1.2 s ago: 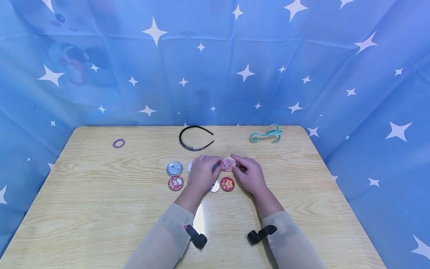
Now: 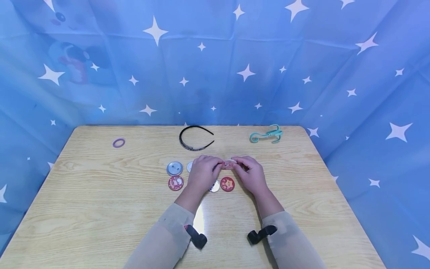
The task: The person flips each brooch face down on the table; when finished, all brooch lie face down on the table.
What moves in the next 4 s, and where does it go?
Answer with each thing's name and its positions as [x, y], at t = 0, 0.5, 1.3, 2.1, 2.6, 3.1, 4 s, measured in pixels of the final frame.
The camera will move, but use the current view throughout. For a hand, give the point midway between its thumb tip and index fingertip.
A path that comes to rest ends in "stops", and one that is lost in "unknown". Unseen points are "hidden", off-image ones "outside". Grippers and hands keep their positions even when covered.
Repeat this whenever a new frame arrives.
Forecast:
right hand: [238, 162] [238, 164] [236, 163] [233, 169] [233, 170] [233, 170] [233, 165]

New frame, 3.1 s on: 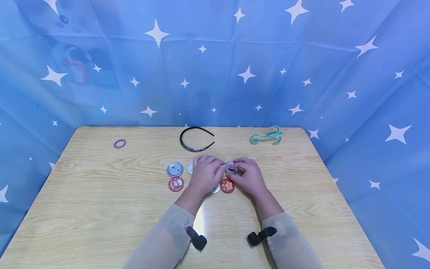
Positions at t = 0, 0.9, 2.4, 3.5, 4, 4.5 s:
left hand: [231, 165] [232, 165] [213, 174] [174, 183] [179, 183] [180, 184]
right hand: [234, 172] [234, 167] [207, 174] [186, 184] stops

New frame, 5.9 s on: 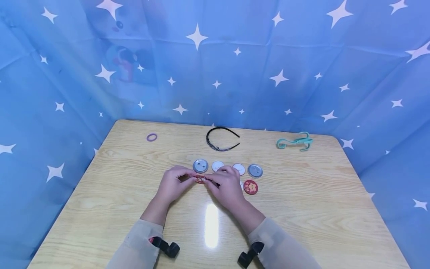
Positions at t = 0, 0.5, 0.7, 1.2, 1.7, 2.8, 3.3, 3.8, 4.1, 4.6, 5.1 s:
left hand: [202, 178] [202, 179] [202, 179] [204, 182] [205, 182] [204, 184] [208, 184] [209, 183] [209, 183] [210, 185] [213, 184]
right hand: [210, 179] [210, 180] [210, 180] [210, 181] [210, 183] [209, 186] [208, 186] [215, 183] [221, 183] [231, 186] [230, 185]

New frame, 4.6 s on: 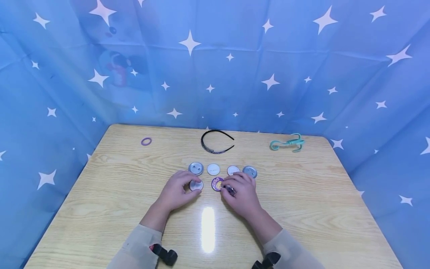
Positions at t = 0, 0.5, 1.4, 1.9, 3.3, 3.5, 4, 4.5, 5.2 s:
left hand: [206, 188] [208, 186] [214, 185] stops

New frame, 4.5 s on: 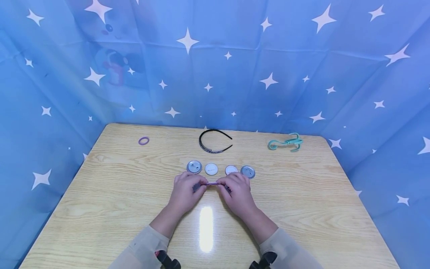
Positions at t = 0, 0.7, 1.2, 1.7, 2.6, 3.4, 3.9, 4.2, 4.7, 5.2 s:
left hand: [212, 186] [212, 186] [214, 187] [215, 188] [214, 188] [227, 188] [231, 188] stops
right hand: [222, 185] [221, 186] [219, 187] [218, 189] [220, 190] [229, 188] [238, 185] [241, 189] [244, 189] [241, 189]

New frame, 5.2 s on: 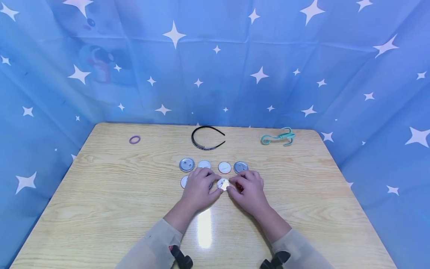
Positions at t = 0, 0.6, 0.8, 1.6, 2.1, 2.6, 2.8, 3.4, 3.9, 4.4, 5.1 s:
left hand: [227, 184] [228, 184] [228, 184] [228, 183] [227, 183] [227, 184] [227, 184] [227, 187] [227, 188] [229, 188] [244, 185]
right hand: [234, 185] [232, 186] [233, 185] [234, 184] [234, 184] [234, 184] [233, 185] [233, 189] [235, 189] [235, 189] [250, 182]

